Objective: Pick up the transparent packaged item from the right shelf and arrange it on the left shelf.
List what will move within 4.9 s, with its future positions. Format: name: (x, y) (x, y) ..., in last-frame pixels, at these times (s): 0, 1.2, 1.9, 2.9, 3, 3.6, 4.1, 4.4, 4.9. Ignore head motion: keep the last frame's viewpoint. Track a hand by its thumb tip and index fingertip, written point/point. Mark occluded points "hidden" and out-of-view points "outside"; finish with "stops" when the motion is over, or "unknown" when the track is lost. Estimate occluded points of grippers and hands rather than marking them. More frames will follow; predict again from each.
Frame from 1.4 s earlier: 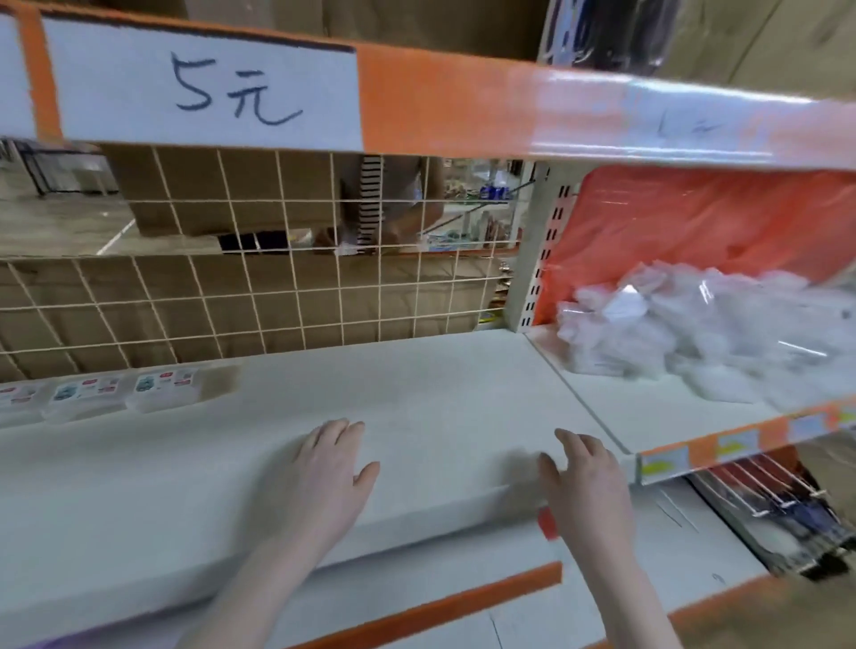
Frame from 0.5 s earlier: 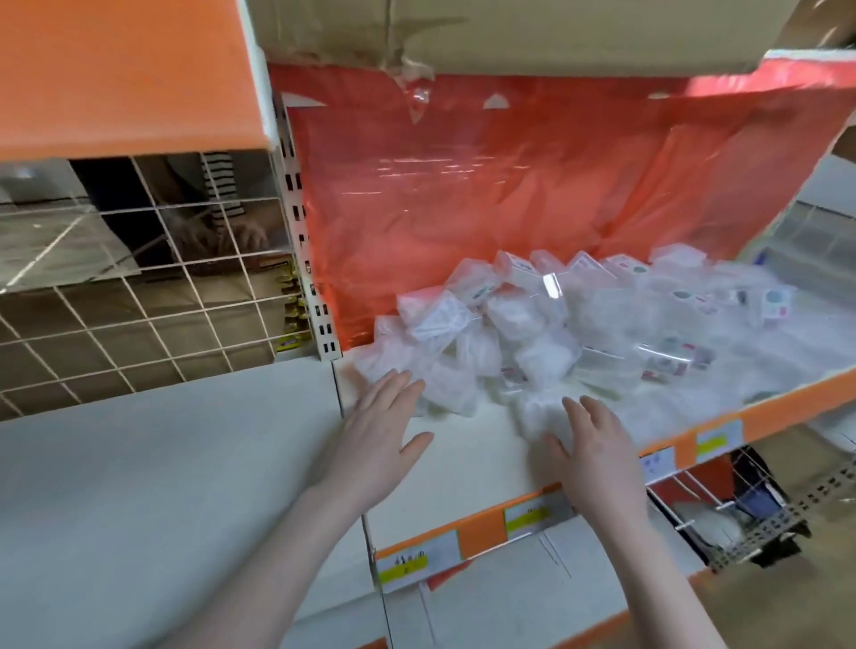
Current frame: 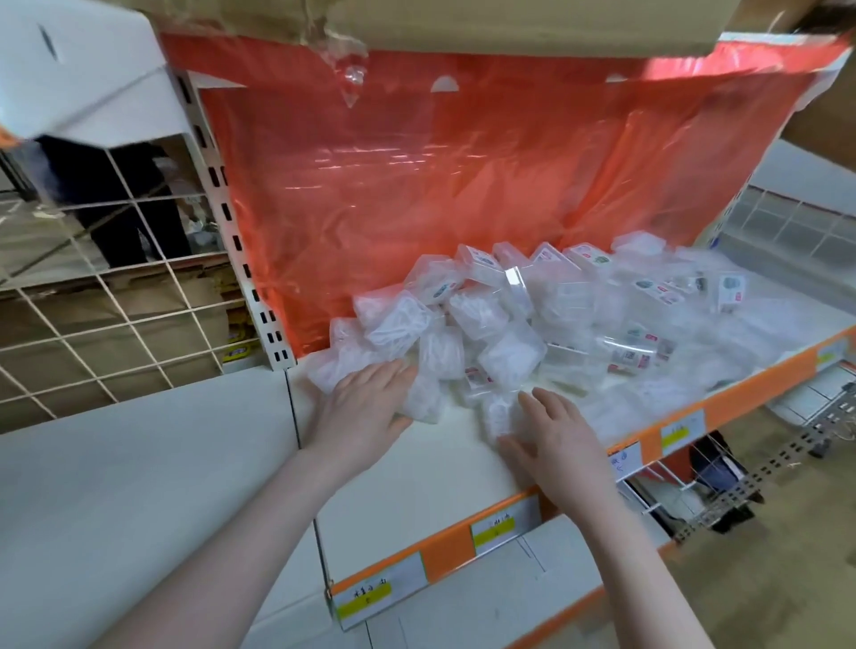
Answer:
small clear plastic box with label: (416, 397) (328, 451) outside outside outside outside outside outside outside
small clear plastic box with label: (507, 418) (445, 445) outside outside outside outside outside outside outside
left hand: (416, 405)/(419, 352) (348, 469)/(324, 410) outside outside outside outside outside outside outside
right hand: (501, 437)/(523, 395) (443, 463)/(465, 404) outside/(91, 581) outside outside outside outside outside outside

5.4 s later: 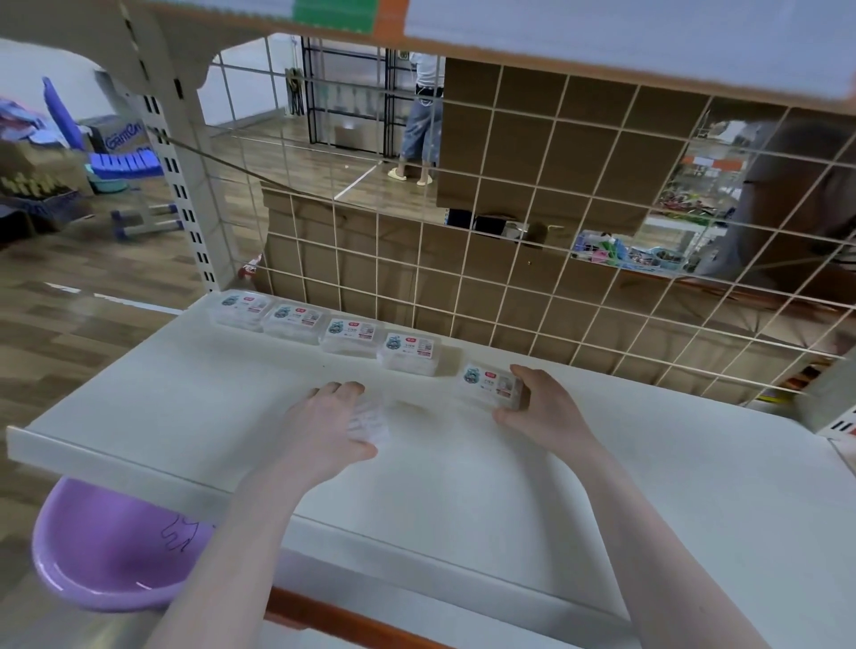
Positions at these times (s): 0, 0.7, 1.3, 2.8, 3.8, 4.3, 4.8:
small clear plastic box with label: (365, 423) (365, 420) (390, 412) (528, 433) (529, 441) (547, 450) (546, 456)
small clear plastic box with label: (490, 384) (468, 361) stops
left hand: (375, 440)/(364, 381) (372, 440)/(362, 382) (398, 430)/(390, 373) (552, 412)/(558, 399) (532, 453)/(551, 407) (580, 474)/(554, 411) (547, 474)/(571, 418)
right hand: (494, 411)/(510, 364) (479, 387)/(481, 347) (520, 390)/(535, 360) (650, 460)/(651, 442) stops

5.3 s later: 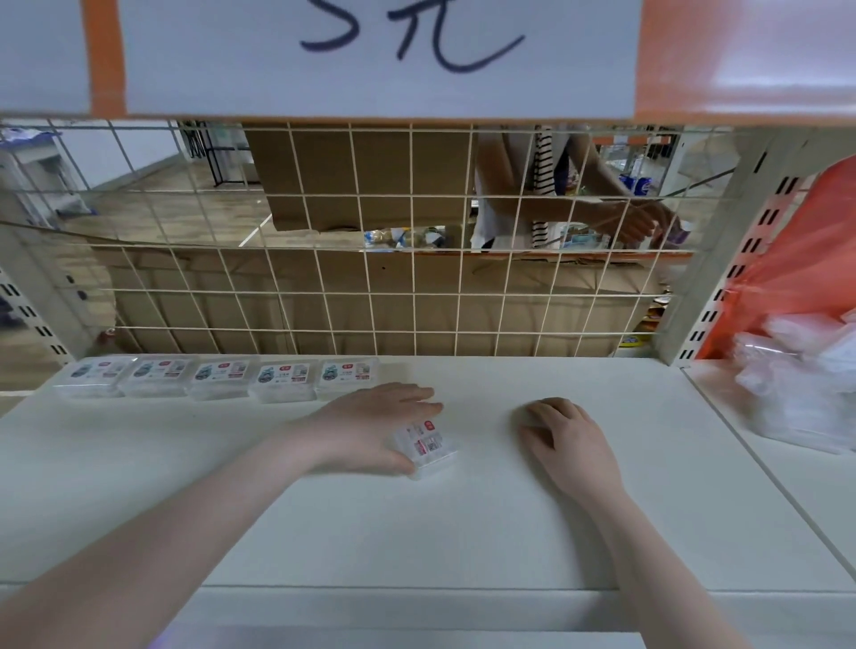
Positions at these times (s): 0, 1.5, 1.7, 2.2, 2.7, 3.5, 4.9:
small clear plastic box with label: (424, 447) (409, 376) stops
left hand: (422, 459)/(449, 398) (398, 395)/(403, 355) (392, 397)/(405, 356) (392, 395)/(407, 358) (399, 396)/(405, 349) (464, 480)/(462, 430) outside
right hand: (527, 426)/(527, 409) (529, 425)/(527, 408) (530, 425)/(529, 410) (531, 427)/(527, 409) (538, 432)/(537, 413) (693, 604)/(727, 573) outside

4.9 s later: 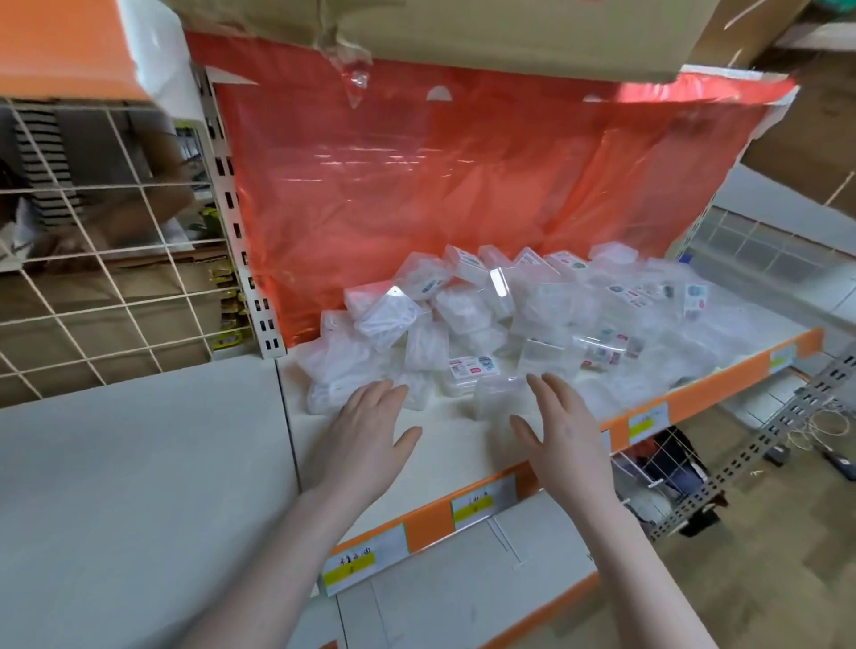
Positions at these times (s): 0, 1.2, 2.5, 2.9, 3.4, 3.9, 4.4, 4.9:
small clear plastic box with label: (411, 389) (419, 402) (310, 495) (59, 630) outside outside hidden hidden
small clear plastic box with label: (506, 400) (505, 419) (432, 433) (257, 504) outside outside outside outside
left hand: (418, 414)/(406, 369) (436, 436)/(422, 386) (319, 522)/(281, 465) outside outside outside unknown
right hand: (518, 419)/(533, 380) (517, 441)/(508, 409) (439, 448)/(427, 402) (267, 527)/(265, 460) outside outside outside outside

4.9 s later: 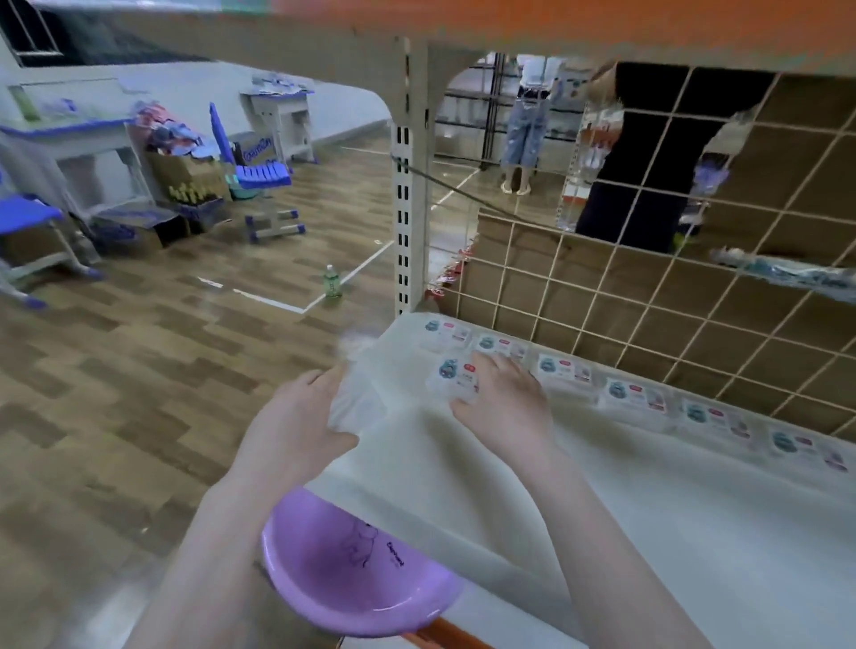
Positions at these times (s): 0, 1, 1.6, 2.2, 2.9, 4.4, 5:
small clear plastic box with label: (356, 400) (344, 378) (373, 386) (485, 441) (496, 445) (506, 446) (509, 456)
small clear plastic box with label: (456, 377) (429, 360) stops
left hand: (354, 433)/(343, 360) (350, 407)/(354, 346) (380, 412)/(386, 343) (474, 457)/(490, 398) (501, 437)/(506, 432) (492, 474)/(547, 420) (521, 472)/(488, 417)
right hand: (460, 394)/(469, 362) (443, 373)/(443, 356) (483, 398)/(493, 371) (608, 473)/(616, 455) (612, 490)/(620, 468) (614, 484)/(620, 461) (614, 479)/(619, 456)

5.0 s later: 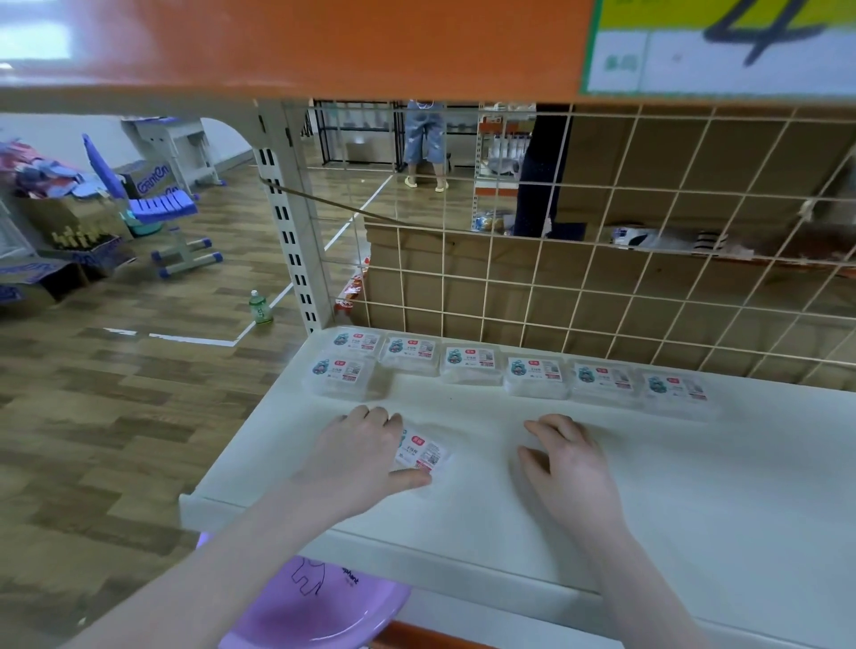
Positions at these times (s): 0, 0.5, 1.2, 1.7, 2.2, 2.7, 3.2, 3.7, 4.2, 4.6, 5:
small clear plastic box with label: (419, 454) (418, 459) (420, 388) (405, 386) (383, 386) (386, 389) hidden hidden hidden hidden hidden
left hand: (434, 465)/(401, 419) (422, 472)/(429, 410) (430, 399)/(418, 369) (408, 399)/(401, 369) (418, 414)/(423, 378) (568, 496)/(566, 435) outside outside outside outside outside
right hand: (524, 451)/(528, 429) (526, 453)/(528, 430) (523, 448)/(524, 431) (525, 452)/(526, 437) (577, 495)/(602, 471) outside outside outside outside outside outside

